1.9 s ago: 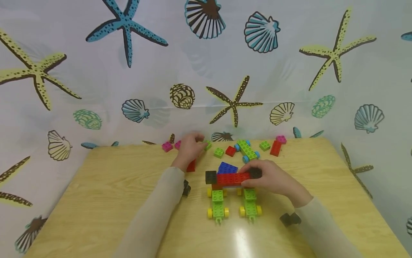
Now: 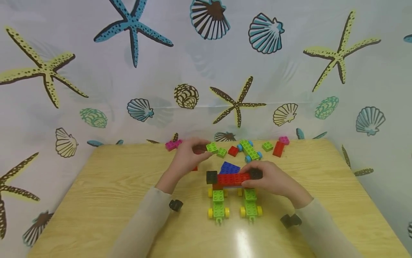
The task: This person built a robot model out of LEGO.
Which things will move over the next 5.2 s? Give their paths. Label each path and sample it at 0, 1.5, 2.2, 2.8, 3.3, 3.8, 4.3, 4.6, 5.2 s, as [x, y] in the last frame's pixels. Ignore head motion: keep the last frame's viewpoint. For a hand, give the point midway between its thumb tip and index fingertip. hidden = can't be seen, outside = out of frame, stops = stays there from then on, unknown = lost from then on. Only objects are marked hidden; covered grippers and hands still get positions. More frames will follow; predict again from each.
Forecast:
LEGO robot model with wheeled green feet: [234, 188] [233, 189] [233, 190] [233, 191] [232, 191] [228, 191] [221, 188] stops
small lime green square brick: [211, 148] [226, 177] [226, 177] [226, 178] [225, 178] [221, 179] [214, 176] stops
left hand: [201, 147] [215, 173] [217, 173] [216, 174] [215, 175] [210, 176] [203, 175] stops
right hand: [227, 174] [226, 175] [225, 175] [226, 175] [225, 175] [222, 175] [239, 161] [247, 149] [252, 141]

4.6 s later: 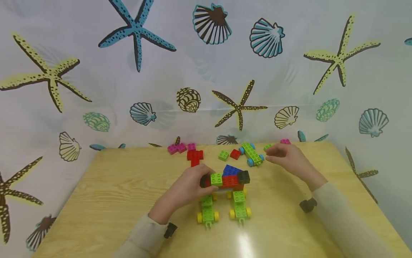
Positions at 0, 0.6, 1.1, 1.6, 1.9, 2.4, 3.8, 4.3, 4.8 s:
small lime green square brick: [268, 147] [268, 149] [268, 148] [268, 147] [268, 147] [264, 146] [230, 168] [226, 176] [227, 177]
right hand: [249, 152] [253, 143] [252, 144] [251, 145] [250, 144] [247, 143] [216, 164] [213, 172] [213, 174]

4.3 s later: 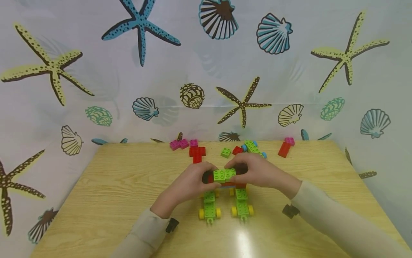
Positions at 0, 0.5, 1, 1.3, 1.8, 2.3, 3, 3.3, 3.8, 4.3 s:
right hand: [216, 170] [216, 172] [216, 171] [216, 171] [216, 171] [222, 174] [220, 174] [221, 174] [221, 175] [225, 173]

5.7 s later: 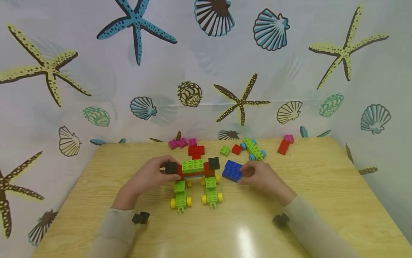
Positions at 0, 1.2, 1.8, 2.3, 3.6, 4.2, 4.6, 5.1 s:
blue rectangular brick: [231, 174] [234, 176] [237, 173] [238, 172] [220, 150] [197, 156] [191, 159] [190, 162]
right hand: [225, 172] [227, 171] [230, 167] [231, 166] [215, 147] [194, 151] [190, 154] [189, 156]

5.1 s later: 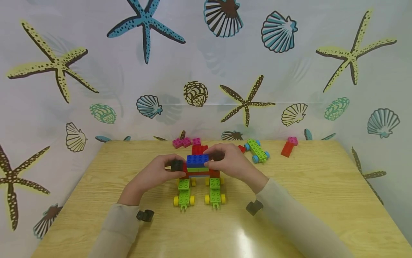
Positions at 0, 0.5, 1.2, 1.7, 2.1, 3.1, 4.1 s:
right hand: [194, 156] [190, 155] [187, 156] [187, 156] [187, 158] [188, 156] [212, 150]

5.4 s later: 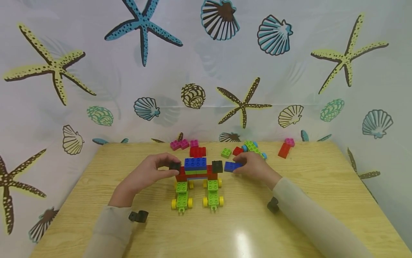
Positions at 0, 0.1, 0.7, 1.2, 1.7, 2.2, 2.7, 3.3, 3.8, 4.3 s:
blue rectangular brick: [234, 167] [234, 167] [233, 167] [233, 167] [232, 163] [225, 153] [212, 152] [196, 158] stops
right hand: [220, 162] [220, 162] [220, 163] [219, 163] [218, 158] [213, 151] [201, 150] [187, 155] [183, 155] [182, 156]

